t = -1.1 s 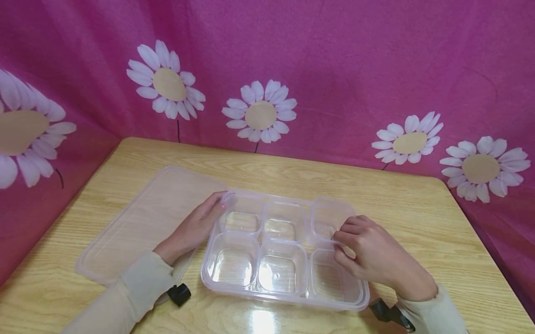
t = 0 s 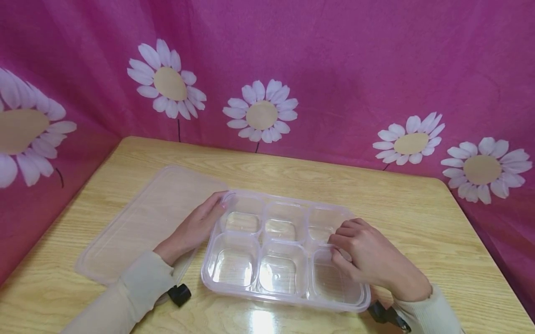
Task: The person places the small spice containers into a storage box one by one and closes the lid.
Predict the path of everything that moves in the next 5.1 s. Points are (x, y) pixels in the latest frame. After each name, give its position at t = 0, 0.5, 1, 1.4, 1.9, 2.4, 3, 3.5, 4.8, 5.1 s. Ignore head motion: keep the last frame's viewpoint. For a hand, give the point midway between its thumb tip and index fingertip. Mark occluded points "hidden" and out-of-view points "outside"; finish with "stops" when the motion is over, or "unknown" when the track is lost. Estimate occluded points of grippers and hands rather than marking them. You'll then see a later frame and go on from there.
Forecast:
right hand: (334, 247) (334, 247) (335, 244) (339, 237) (342, 223) (346, 212) (339, 208) (339, 211) stops

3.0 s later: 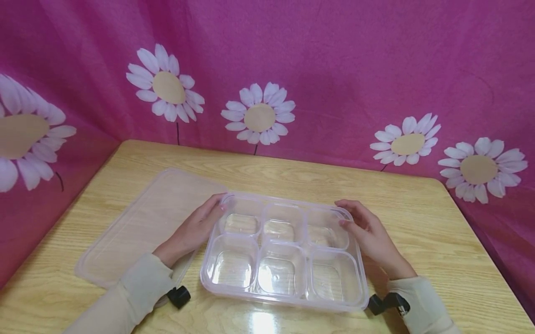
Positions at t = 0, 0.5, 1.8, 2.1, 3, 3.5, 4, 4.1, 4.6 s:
left hand: (235, 198) (235, 198) (232, 198) (220, 194) (202, 211) (197, 209) (146, 197) (142, 200) (138, 202)

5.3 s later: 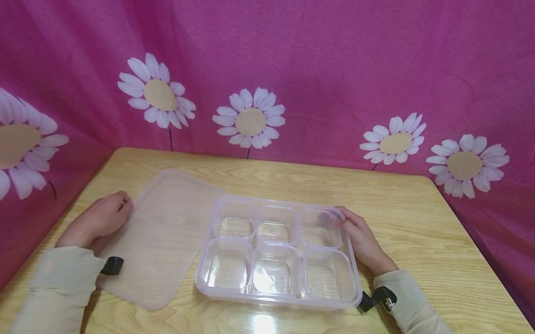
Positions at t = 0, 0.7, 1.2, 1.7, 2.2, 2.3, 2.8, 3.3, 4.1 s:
translucent rectangular plastic lid: (154, 236) (162, 223) (155, 205) (157, 195) (160, 193) (162, 194) (174, 196) (174, 202) (183, 219)
left hand: (140, 204) (144, 188) (129, 176) (122, 166) (121, 161) (125, 160) (143, 160) (145, 162) (165, 171)
right hand: (331, 214) (331, 214) (330, 215) (330, 214) (334, 205) (338, 201) (319, 183) (264, 167) (244, 171)

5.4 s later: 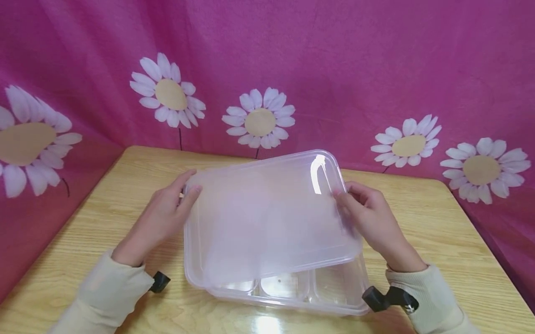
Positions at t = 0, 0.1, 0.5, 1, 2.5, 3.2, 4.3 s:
translucent rectangular plastic lid: (272, 220) (273, 225) (279, 236) (281, 246) (285, 250) stops
left hand: (205, 177) (208, 179) (217, 186) (224, 190) (232, 189) (234, 193) (233, 193)
right hand: (331, 191) (333, 192) (338, 195) (340, 211) (348, 221) stops

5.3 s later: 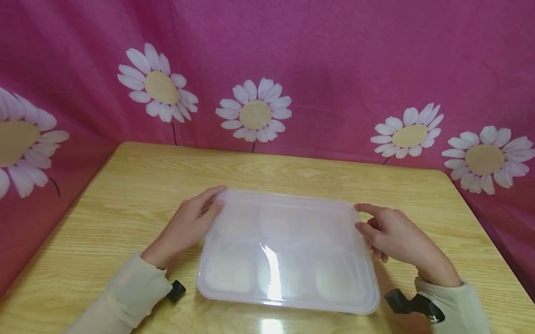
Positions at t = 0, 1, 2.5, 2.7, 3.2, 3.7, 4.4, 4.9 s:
right hand: (352, 218) (352, 219) (351, 212) (351, 211) (348, 202) (345, 205) (338, 202) (340, 195)

